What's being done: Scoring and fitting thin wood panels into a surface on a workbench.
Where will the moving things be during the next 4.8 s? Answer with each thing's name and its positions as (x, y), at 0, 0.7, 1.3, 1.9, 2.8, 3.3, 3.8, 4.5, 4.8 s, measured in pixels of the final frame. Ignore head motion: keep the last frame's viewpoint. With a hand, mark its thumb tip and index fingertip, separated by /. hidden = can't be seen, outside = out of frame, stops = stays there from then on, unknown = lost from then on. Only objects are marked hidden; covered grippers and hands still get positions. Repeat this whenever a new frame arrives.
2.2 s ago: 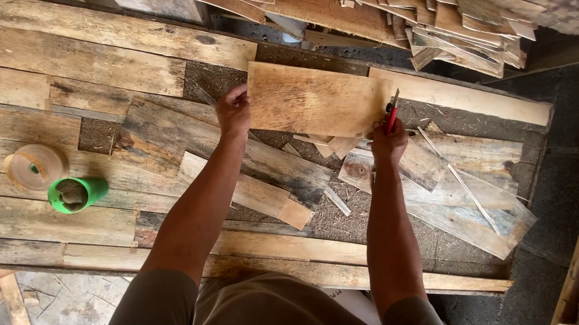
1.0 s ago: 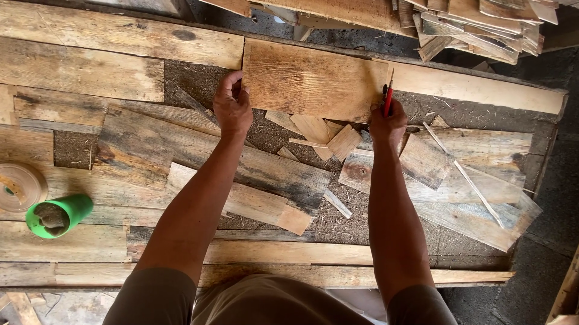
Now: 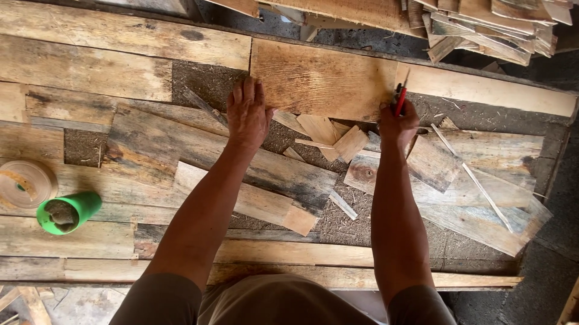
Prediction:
wide tan wood veneer panel: (323, 80) (325, 78) (325, 78) (326, 77) (321, 80) (330, 108) (383, 170) (376, 214) (375, 213)
red utility knife: (401, 97) (286, 80) (277, 72) (277, 71) (281, 75) (355, 149) (391, 210) (392, 239) (390, 240)
left hand: (275, 106)/(255, 78) (274, 104)/(255, 78) (274, 103)/(255, 78) (275, 103)/(255, 76) (261, 90)/(245, 74) (275, 142)/(276, 144) (332, 225)/(329, 217) (324, 241)/(322, 238) (321, 238)/(321, 235)
right hand: (384, 105)/(394, 97) (302, 80)/(294, 74) (304, 79)/(288, 64) (302, 79)/(286, 65) (296, 83)/(286, 68) (351, 149)/(354, 144) (376, 206)/(386, 199) (379, 240)/(384, 235) (378, 240)/(382, 239)

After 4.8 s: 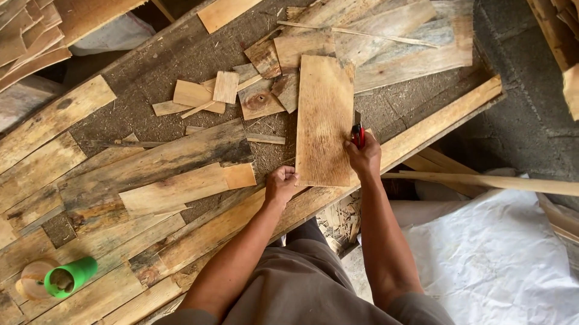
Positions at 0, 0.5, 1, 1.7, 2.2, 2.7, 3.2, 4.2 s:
wide tan wood veneer panel: (326, 121) (306, 120) (326, 133) (329, 135) stops
red utility knife: (358, 135) (333, 155) (358, 154) (361, 153) (343, 108) (344, 100) (345, 102) (338, 98)
left hand: (297, 177)/(297, 174) (265, 164)/(263, 163) (287, 183)/(287, 179) (292, 182)/(290, 179) (319, 145)/(323, 124) (291, 110)/(267, 78) (30, 48)/(9, 59) (320, 155)/(329, 108)
right hand: (346, 142)/(351, 139) (323, 149)/(324, 145) (345, 158)/(348, 153) (354, 159)/(356, 155) (339, 120)/(350, 97) (338, 123)/(340, 91) (338, 122)/(339, 95) (335, 110)/(342, 93)

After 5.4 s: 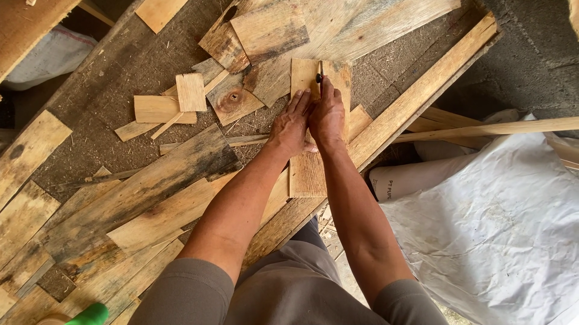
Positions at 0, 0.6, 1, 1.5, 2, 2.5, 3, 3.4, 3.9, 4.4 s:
red utility knife: (320, 83) (322, 82) (320, 81) (322, 84) (322, 83) (321, 81) (322, 82) (324, 87) (324, 92) (324, 101)
right hand: (319, 98)/(327, 78) (320, 99)/(327, 76) (324, 99)/(326, 76) (321, 99)/(329, 82) (321, 96)/(328, 79) (324, 97)/(326, 77) (330, 99)/(326, 79) (331, 101)/(328, 83) (331, 104)/(327, 88) (332, 114)/(329, 97)

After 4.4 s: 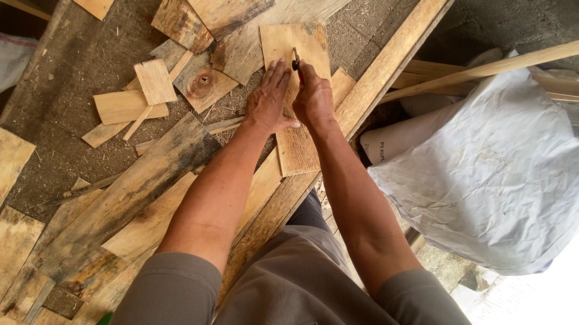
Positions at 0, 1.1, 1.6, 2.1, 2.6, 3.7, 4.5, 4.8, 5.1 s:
wide tan wood veneer panel: (300, 97) (300, 96) (298, 95) (297, 93) (298, 93) (296, 91) (249, 53) stops
red utility knife: (298, 69) (300, 91) (300, 98) (299, 108) (302, 114) (308, 129) (270, 83) stops
left hand: (296, 131)/(284, 68) (291, 122)/(285, 63) (293, 125)/(281, 61) (292, 124)/(281, 62) (290, 124)/(281, 60) (277, 113)/(261, 105) (236, 80)/(228, 80) (270, 102)/(245, 76) (273, 111)/(248, 71)
right hand: (308, 81)/(302, 63) (308, 102)/(302, 87) (309, 110)/(303, 94) (307, 116)/(301, 103) (311, 123)/(304, 109) (315, 142)/(310, 123) (284, 97)/(275, 75) (283, 91)/(271, 72) (282, 93)/(270, 74)

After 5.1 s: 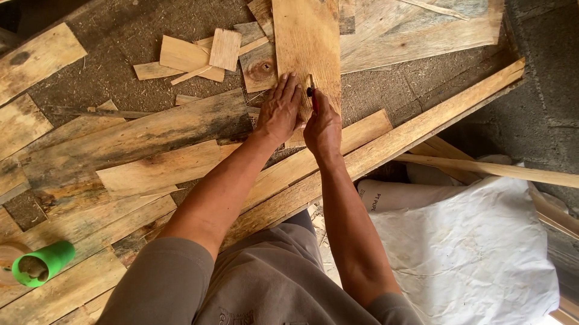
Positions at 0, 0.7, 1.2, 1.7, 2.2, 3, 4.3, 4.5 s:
red utility knife: (313, 97) (313, 100) (315, 108) (317, 119) (317, 133) (320, 147) (318, 162) (323, 162)
left hand: (304, 124)/(298, 81) (304, 119)/(299, 79) (307, 126)/(299, 78) (306, 124)/(299, 76) (305, 121)/(299, 77) (300, 117)/(314, 78) stops
right hand: (321, 112)/(318, 92) (321, 111)/(316, 94) (322, 115)/(318, 102) (324, 129)/(320, 116) (324, 144)/(321, 130) (326, 157)/(323, 142) (325, 168)/(319, 153) (332, 175)/(327, 158)

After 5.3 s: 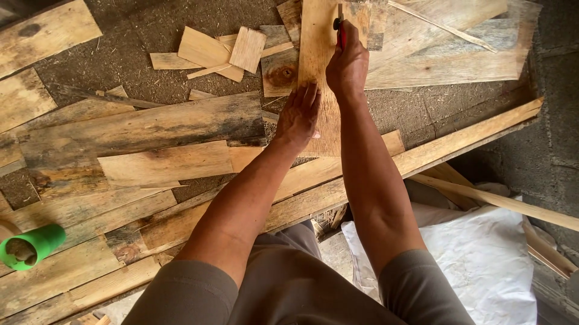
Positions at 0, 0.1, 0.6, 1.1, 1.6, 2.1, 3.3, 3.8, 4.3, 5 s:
red utility knife: (341, 30) (339, 29) (338, 28) (338, 26) (341, 21) (340, 44) (337, 92) (337, 114) (336, 140) (334, 170)
left hand: (313, 125)/(318, 87) (314, 132)/(317, 87) (303, 115)/(318, 87) (312, 126)/(318, 85) (315, 124)/(321, 83) (318, 130)/(324, 85) stops
right hand: (346, 47)/(347, 22) (345, 47)/(346, 21) (345, 44)/(346, 21) (345, 38)/(345, 22) (348, 34)/(342, 22) (349, 53)/(344, 40) (343, 99)/(340, 88) (342, 123)/(338, 111) (343, 149)/(339, 138) (339, 177)/(335, 168)

